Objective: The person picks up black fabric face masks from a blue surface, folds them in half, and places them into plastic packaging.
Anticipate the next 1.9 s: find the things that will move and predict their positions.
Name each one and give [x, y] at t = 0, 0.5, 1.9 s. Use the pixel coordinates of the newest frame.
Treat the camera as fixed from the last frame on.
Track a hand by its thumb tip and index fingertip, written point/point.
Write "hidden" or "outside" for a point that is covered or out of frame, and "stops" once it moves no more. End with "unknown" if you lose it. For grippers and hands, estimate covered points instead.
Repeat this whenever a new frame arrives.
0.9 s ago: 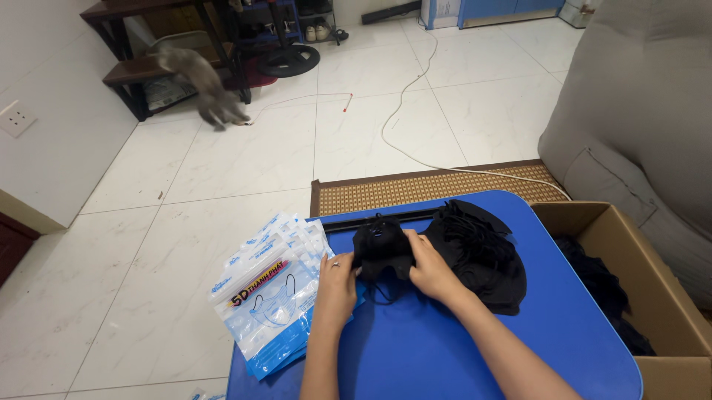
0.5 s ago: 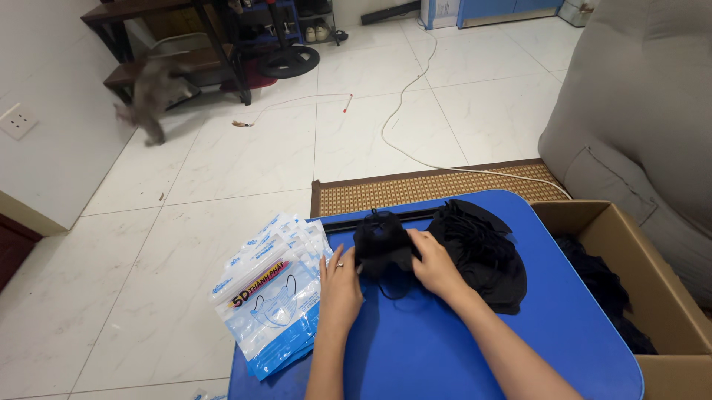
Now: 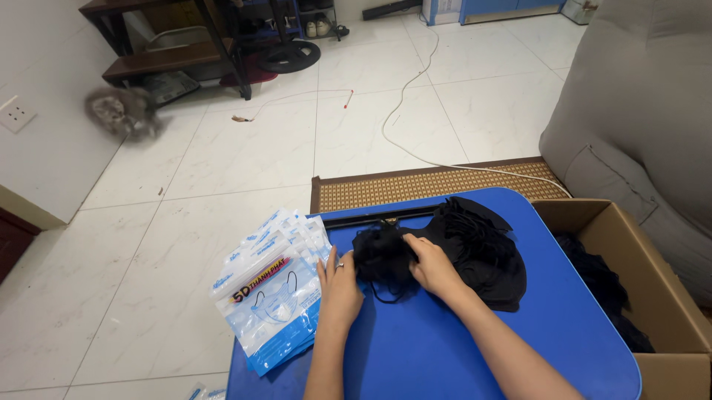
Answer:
stack of black face masks: [383, 257] [374, 242] [373, 260]
left hand: [349, 279]/[355, 254] [359, 256]/[349, 240] [359, 262]/[357, 249]
right hand: [411, 262]/[400, 238] [394, 259]/[392, 245] [392, 267]/[378, 247]

